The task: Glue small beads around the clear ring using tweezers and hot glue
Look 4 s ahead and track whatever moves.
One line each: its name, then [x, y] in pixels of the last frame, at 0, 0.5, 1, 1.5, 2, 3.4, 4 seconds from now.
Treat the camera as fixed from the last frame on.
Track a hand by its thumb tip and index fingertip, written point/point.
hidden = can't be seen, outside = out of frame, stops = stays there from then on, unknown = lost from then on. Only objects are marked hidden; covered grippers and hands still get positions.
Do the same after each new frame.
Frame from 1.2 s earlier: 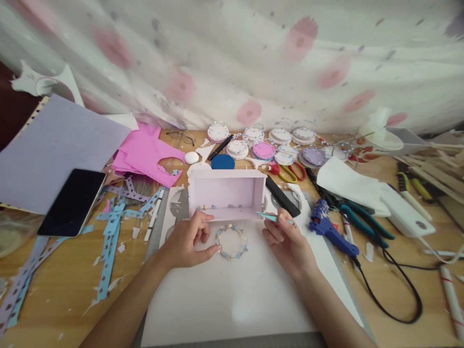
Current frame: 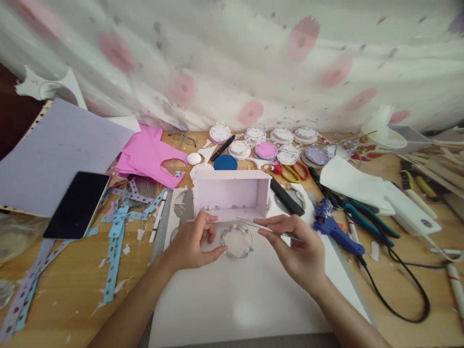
pale pink rectangular box: [232, 196] [233, 193] [232, 194] [226, 186] stops
teal tweezers: [267, 228] [228, 210] [270, 216] [282, 220] [275, 220] [254, 231] [253, 231]
left hand: [222, 247]/[217, 223] [222, 249]/[216, 225] [221, 245]/[217, 218] [213, 235]/[219, 208] [212, 229]/[225, 223] [218, 231]/[223, 233] [220, 233]/[224, 235]
right hand: [263, 230]/[272, 234] [229, 210]/[231, 216] [258, 215]/[268, 221] [276, 215]/[288, 223] [269, 218]/[281, 225] [253, 229]/[265, 229] [253, 228]/[263, 230]

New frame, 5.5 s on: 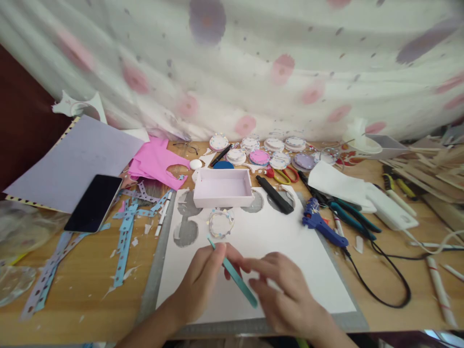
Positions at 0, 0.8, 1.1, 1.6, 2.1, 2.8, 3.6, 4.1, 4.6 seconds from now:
teal tweezers: [233, 274] [225, 270] [229, 263] [222, 255] [222, 255] [222, 255] [222, 255] [221, 255] [222, 260]
blue hot glue gun: [322, 224] [287, 217] [271, 213] [266, 223] [265, 223] [264, 221] [261, 218] [277, 204] [328, 210]
left hand: [227, 242]/[247, 271] [230, 240]/[230, 278] [235, 238]/[232, 274] [228, 236]/[224, 268] stops

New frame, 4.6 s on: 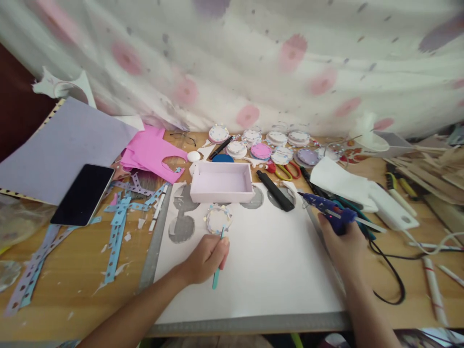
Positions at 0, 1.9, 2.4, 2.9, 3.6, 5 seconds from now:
teal tweezers: [219, 259] [218, 260] [219, 260] [228, 270] [240, 257] [261, 235]
small light blue bead: [224, 228] [224, 229] [224, 229] [218, 227] [227, 219] [232, 220]
left hand: [229, 237]/[220, 269] [230, 241]/[219, 272] [229, 238]/[219, 270] [227, 235]/[230, 273] [240, 226]/[232, 265] [223, 232]/[223, 205]

